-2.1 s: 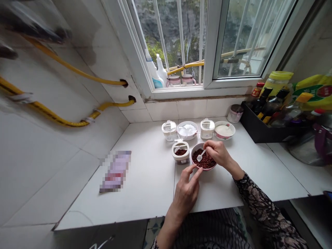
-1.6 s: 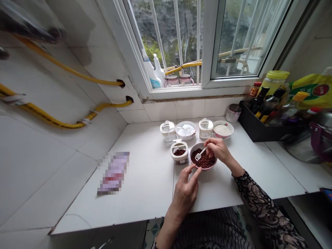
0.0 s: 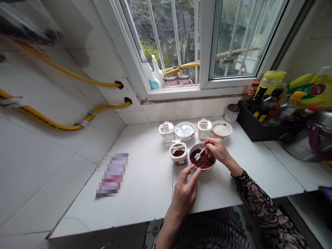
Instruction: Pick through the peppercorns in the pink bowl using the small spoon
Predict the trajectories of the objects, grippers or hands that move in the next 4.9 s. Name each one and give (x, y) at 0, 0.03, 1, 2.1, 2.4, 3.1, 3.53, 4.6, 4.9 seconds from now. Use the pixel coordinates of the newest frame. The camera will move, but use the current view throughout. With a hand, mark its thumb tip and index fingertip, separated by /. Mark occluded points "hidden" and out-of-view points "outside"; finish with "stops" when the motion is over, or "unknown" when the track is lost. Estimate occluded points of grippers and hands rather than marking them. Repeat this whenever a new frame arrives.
small white plastic spoon: (201, 153) (201, 153) (197, 149) (197, 154) (200, 152) (185, 150) (199, 151) stops
right hand: (207, 147)/(203, 148) (206, 147)/(202, 149) (205, 143)/(203, 143) (203, 149)/(200, 151) (206, 146)/(203, 147) (193, 150)/(189, 152) (205, 146)/(201, 150) stops

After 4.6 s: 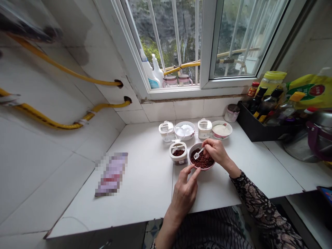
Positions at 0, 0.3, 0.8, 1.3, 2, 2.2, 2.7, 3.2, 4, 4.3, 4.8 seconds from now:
small white plastic spoon: (200, 152) (200, 153) (191, 145) (198, 150) (199, 153) (200, 152) (189, 146) (200, 150) (199, 152) (199, 151) (189, 146)
right hand: (206, 148)/(202, 148) (206, 147)/(203, 148) (200, 142)/(197, 143) (205, 145)/(201, 148) (207, 146)/(203, 147) (207, 146)/(204, 146) (197, 144)/(194, 144) (205, 145)/(202, 148) (206, 146)/(202, 147) (207, 145)/(204, 146) (197, 144)/(194, 144)

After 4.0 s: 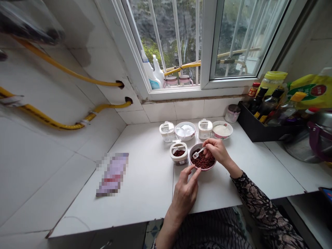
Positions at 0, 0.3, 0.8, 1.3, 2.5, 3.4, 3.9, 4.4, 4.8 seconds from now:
small white plastic spoon: (199, 152) (200, 151) (189, 146) (200, 151) (200, 152) (200, 151) (200, 153) (198, 151) (185, 151)
right hand: (206, 147)/(203, 147) (207, 146)/(204, 146) (198, 144)/(194, 145) (206, 145)/(203, 148) (207, 145)/(205, 146) (206, 146)/(203, 149) (206, 148)/(203, 149) (206, 144)/(203, 145) (193, 151)/(188, 153)

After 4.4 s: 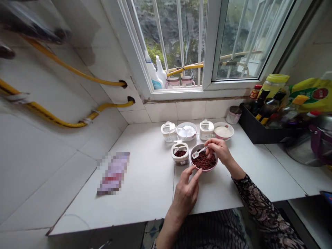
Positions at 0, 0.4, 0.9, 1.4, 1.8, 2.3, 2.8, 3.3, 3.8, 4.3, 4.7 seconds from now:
small white plastic spoon: (200, 151) (187, 151) (202, 155) (201, 155) (200, 155) (199, 158) (201, 159) (203, 155) stops
right hand: (207, 145)/(205, 146) (195, 151)/(190, 153) (206, 148)/(203, 152) (207, 149)/(204, 150) (207, 149)/(204, 150) (205, 153)/(202, 155) (206, 153)/(203, 154) (208, 150)/(205, 151) (208, 150)/(205, 152) stops

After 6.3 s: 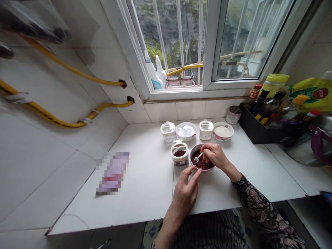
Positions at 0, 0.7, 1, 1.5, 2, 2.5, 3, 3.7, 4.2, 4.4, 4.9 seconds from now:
small white plastic spoon: (199, 156) (202, 154) (201, 153) (188, 148) (198, 145) (199, 155) (200, 154) (204, 149) (202, 155) (202, 156) (203, 151)
right hand: (205, 152)/(202, 154) (207, 150)/(204, 150) (207, 149)/(204, 150) (196, 147)/(192, 147) (205, 144)/(203, 144) (203, 151)/(199, 154) (204, 149)/(201, 151) (205, 144)/(205, 148) (208, 146)/(203, 146) (208, 147)/(203, 147) (210, 143)/(208, 143)

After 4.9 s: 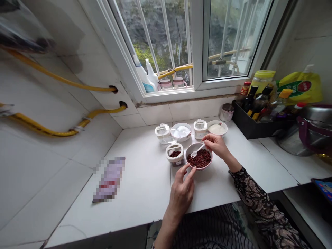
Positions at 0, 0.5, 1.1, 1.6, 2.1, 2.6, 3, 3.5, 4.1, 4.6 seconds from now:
small white plastic spoon: (198, 150) (183, 149) (195, 153) (196, 150) (197, 150) (194, 153) (196, 151) (196, 152) (196, 150) (190, 143)
right hand: (204, 142)/(202, 141) (190, 147)/(186, 148) (200, 144)/(196, 145) (202, 141)/(199, 142) (202, 142)/(198, 144) (200, 145)/(196, 147) (202, 143)/(198, 144) (201, 144)/(197, 145) (202, 141)/(200, 142) (196, 137)/(196, 137)

